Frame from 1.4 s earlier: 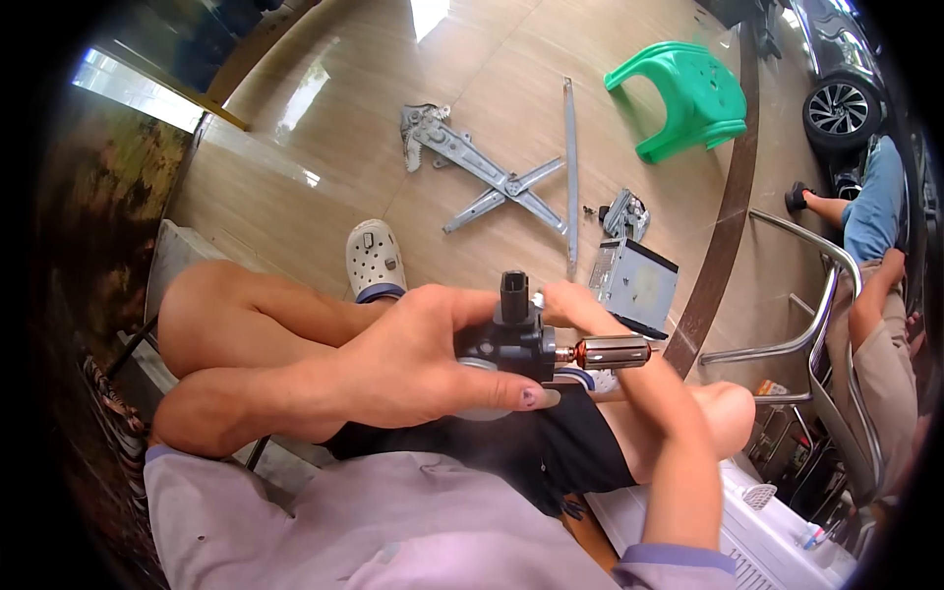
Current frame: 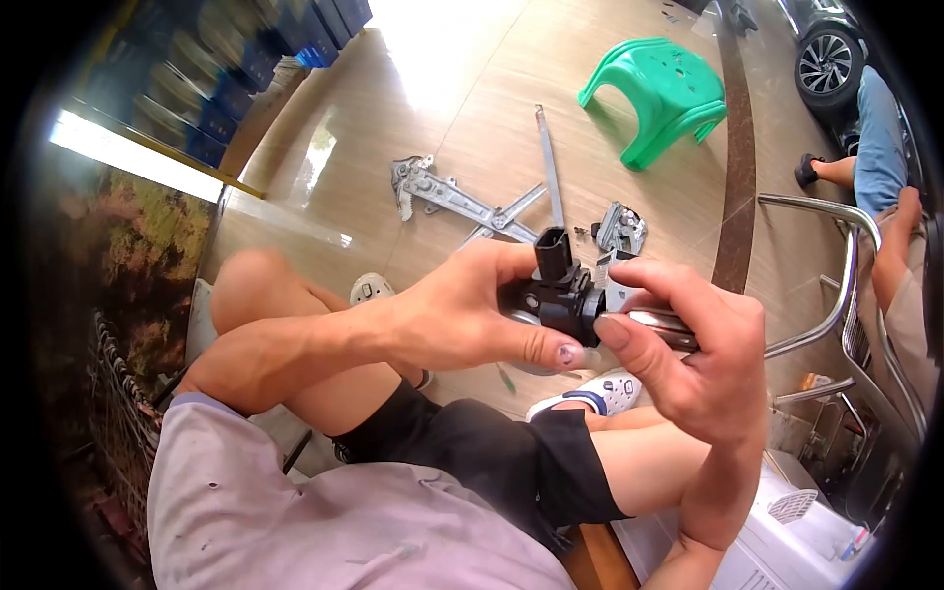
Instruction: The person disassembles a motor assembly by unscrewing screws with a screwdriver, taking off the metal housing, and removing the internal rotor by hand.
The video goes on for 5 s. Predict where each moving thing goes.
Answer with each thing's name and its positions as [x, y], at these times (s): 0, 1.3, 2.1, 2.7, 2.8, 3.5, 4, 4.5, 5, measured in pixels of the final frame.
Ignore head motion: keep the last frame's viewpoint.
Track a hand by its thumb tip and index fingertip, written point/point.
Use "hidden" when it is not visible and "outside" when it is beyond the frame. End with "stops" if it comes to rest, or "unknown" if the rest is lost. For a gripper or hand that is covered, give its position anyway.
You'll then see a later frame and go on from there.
black motor gearbox with gray round cover: [555, 302] [512, 332] [522, 325] [521, 292] [518, 289] [523, 290] [517, 286] [519, 294] [521, 300]
steel rotor with copper windings: [659, 330] [612, 339] [606, 333] [604, 325] [601, 325] [607, 327] [598, 331] [598, 320] [592, 317]
left hand: [583, 364]/[587, 310] [539, 306]/[544, 328] [563, 295]/[553, 315] [550, 320]/[536, 289] [547, 321]/[533, 293] [561, 323]/[543, 295] [559, 314]/[540, 291] [506, 227]/[522, 267] [536, 242]/[505, 287]
right hand: [604, 338]/[629, 270] [602, 359]/[611, 316] [585, 354]/[595, 313] [578, 334]/[597, 305] [575, 337]/[592, 305] [574, 345]/[586, 303] [563, 346]/[575, 310] [597, 358]/[617, 299] [598, 352]/[629, 314]

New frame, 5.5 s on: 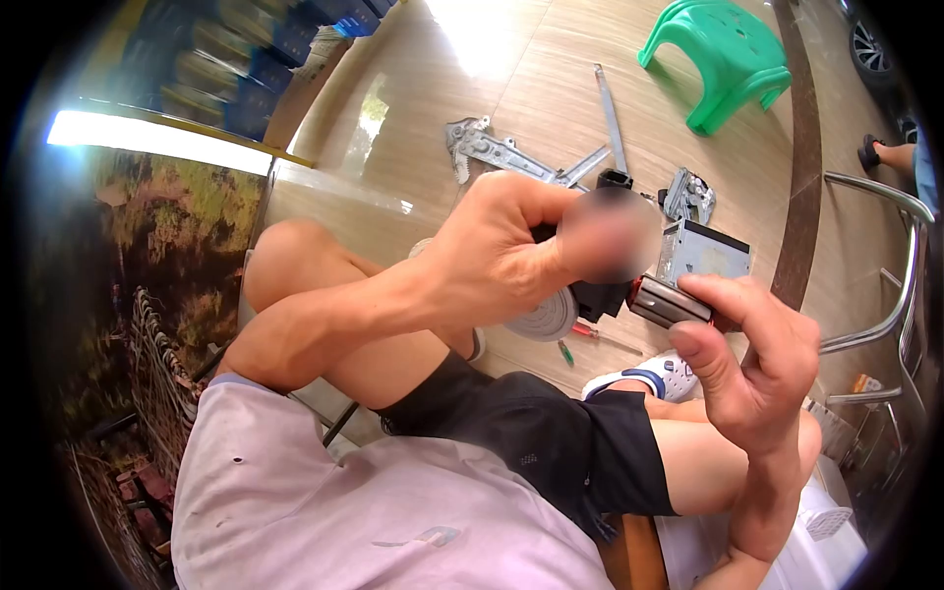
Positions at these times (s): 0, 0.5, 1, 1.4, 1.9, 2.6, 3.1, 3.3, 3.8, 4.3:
black motor gearbox with gray round cover: [581, 289] [592, 286] [621, 276] [619, 260] [602, 282] [595, 280] [592, 282] [592, 284] [600, 286] [601, 282]
steel rotor with copper windings: [671, 304] [676, 307] [677, 344] [683, 322] [675, 293] [674, 294] [670, 292] [669, 293] [677, 300] [680, 296]
left hand: [626, 238]/[624, 251] [641, 233]/[612, 263] [668, 292]/[604, 305] [665, 276]/[602, 266] [625, 225]/[600, 255] [624, 221]/[605, 245] [619, 231]/[599, 252] [621, 228]/[600, 251] [634, 228]/[614, 246] [630, 224]/[608, 247]
right hand: [661, 334]/[691, 285] [659, 344]/[675, 281] [745, 295]/[677, 287] [718, 212]/[648, 275] [662, 325]/[662, 297] [659, 315]/[675, 262] [654, 322]/[666, 281] [644, 323]/[658, 272] [658, 317]/[669, 269] [697, 295]/[666, 288]

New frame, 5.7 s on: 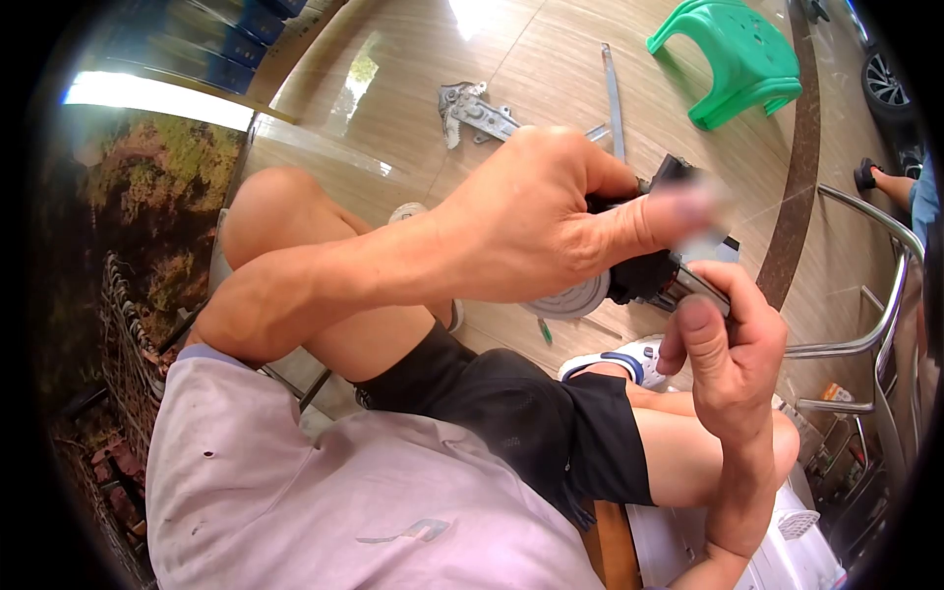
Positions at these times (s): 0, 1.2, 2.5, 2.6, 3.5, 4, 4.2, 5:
steel rotor with copper windings: [698, 291] [704, 286] [702, 303] [693, 297] [696, 302] [693, 300] [714, 305] [700, 303]
left hand: [679, 217]/[640, 246] [681, 199]/[632, 245] [687, 207]/[637, 259] [684, 209]/[635, 260] [701, 210]/[642, 264] [683, 208]/[632, 261] stops
right hand: [688, 311]/[676, 279] [737, 293]/[711, 246] [726, 293]/[704, 251] [715, 293]/[702, 255] [728, 292]/[701, 246] [728, 283]/[700, 249] [727, 293]/[716, 236] [724, 303]/[708, 249]

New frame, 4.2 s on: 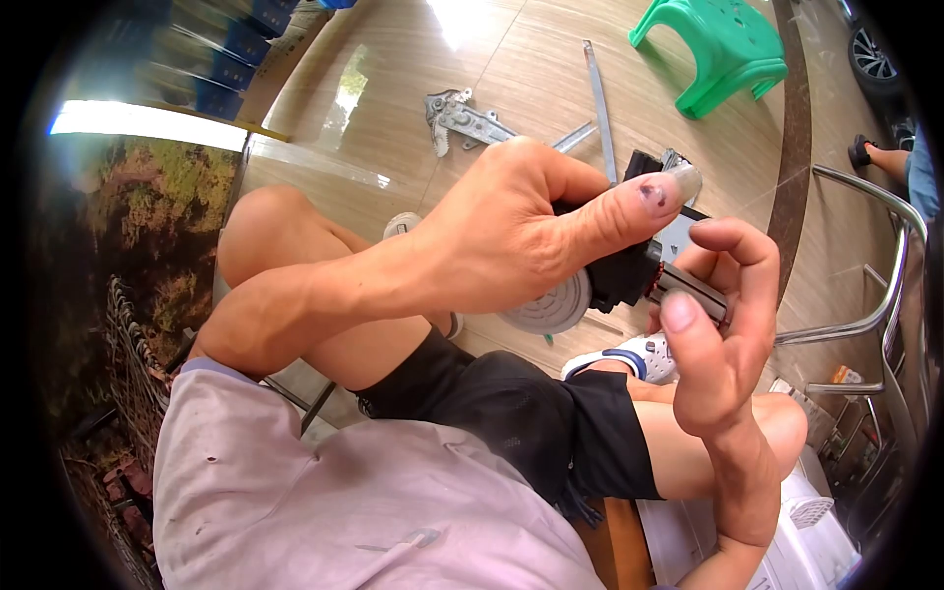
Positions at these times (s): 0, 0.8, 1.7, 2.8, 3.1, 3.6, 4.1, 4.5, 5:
steel rotor with copper windings: [692, 292] [678, 291] [671, 286] [685, 290] [693, 296] [673, 286] [671, 296] [668, 299] [664, 303]
left hand: [657, 195]/[612, 253] [654, 196]/[606, 253] [659, 201]/[614, 250] [646, 190]/[598, 257] [649, 179]/[591, 253] [640, 178]/[584, 244] [647, 208]/[594, 254] [638, 207]/[579, 259] [656, 224]/[625, 245]
right hand: [702, 278]/[691, 221] [700, 289]/[686, 235] [690, 284]/[674, 240] [678, 299]/[688, 239] [655, 316]/[683, 247] [672, 334]/[706, 267] [661, 330]/[688, 282] [658, 333]/[690, 283] [655, 340]/[682, 305]

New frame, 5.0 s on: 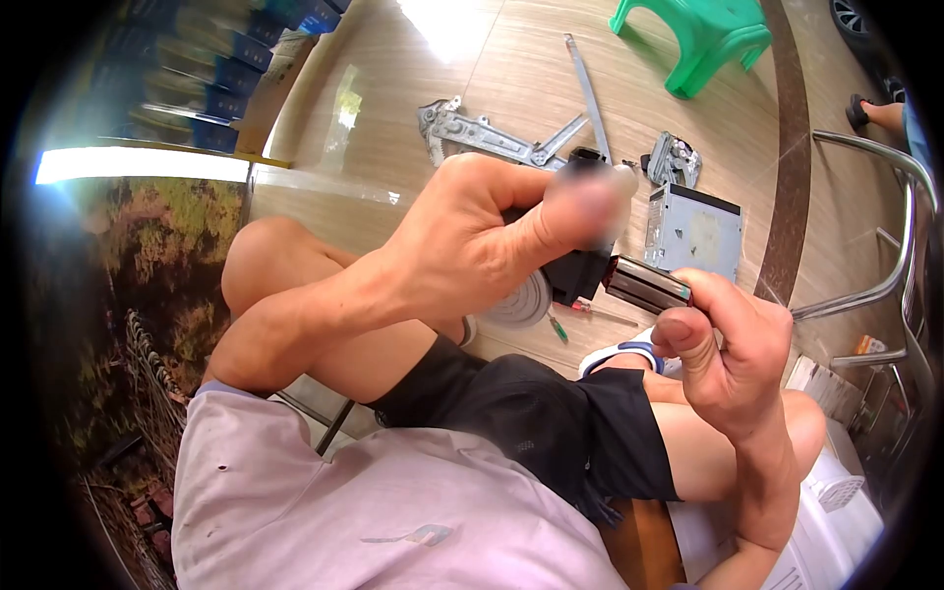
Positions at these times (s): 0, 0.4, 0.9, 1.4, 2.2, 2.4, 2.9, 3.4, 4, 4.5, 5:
black motor gearbox with gray round cover: [561, 270] [560, 271] [558, 276] [558, 270] [546, 242] [545, 240] [547, 240] [542, 242] [546, 259] [545, 260] [548, 271]
steel rotor with copper windings: [649, 286] [648, 286] [652, 294] [656, 287] [655, 253] [653, 252] [653, 251] [651, 254] [652, 268] [650, 271] [651, 280]
left hand: [615, 202]/[600, 231] [615, 204]/[599, 229] [606, 213]/[580, 252] [601, 207]/[581, 243] [593, 148]/[585, 229] [581, 147]/[576, 230] [584, 130]/[591, 220] [578, 134]/[582, 231] [580, 145]/[596, 240] [584, 154]/[598, 244] [585, 157]/[584, 256]
right hand: [642, 326]/[671, 287] [641, 323]/[671, 293] [670, 309]/[680, 335] [706, 268]/[669, 332] [700, 299]/[717, 261] [705, 290]/[717, 263] [703, 283]/[716, 260] [700, 274]/[708, 267] [657, 313]/[684, 247] [649, 311]/[682, 257] [637, 329]/[677, 300]

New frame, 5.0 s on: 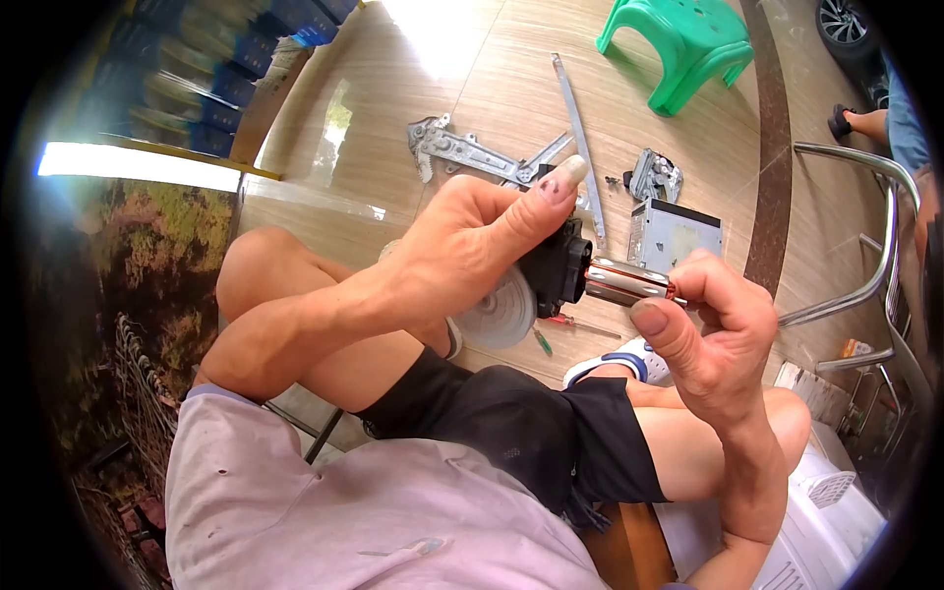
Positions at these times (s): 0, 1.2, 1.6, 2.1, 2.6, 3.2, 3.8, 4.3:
black motor gearbox with gray round cover: [534, 276] [555, 281] [554, 289] [540, 289] [539, 291] [547, 262] [562, 249] [596, 196]
steel rotor with copper windings: [628, 283] [631, 259] [632, 269] [623, 271] [623, 271] [639, 255] [645, 264] [705, 241]
left hand: [567, 172]/[566, 262] [554, 182]/[591, 273] [557, 192]/[594, 271] [567, 206]/[584, 279] [566, 200]/[574, 293] [580, 180]/[577, 248] [582, 320]/[581, 212] [491, 70]/[514, 187]
right hand: [616, 328]/[653, 302] [619, 294]/[644, 247] [605, 298]/[652, 277] [616, 299]/[638, 229] [616, 298]/[629, 244] [624, 279]/[638, 252] [633, 269]/[614, 261] [694, 260]/[671, 217]

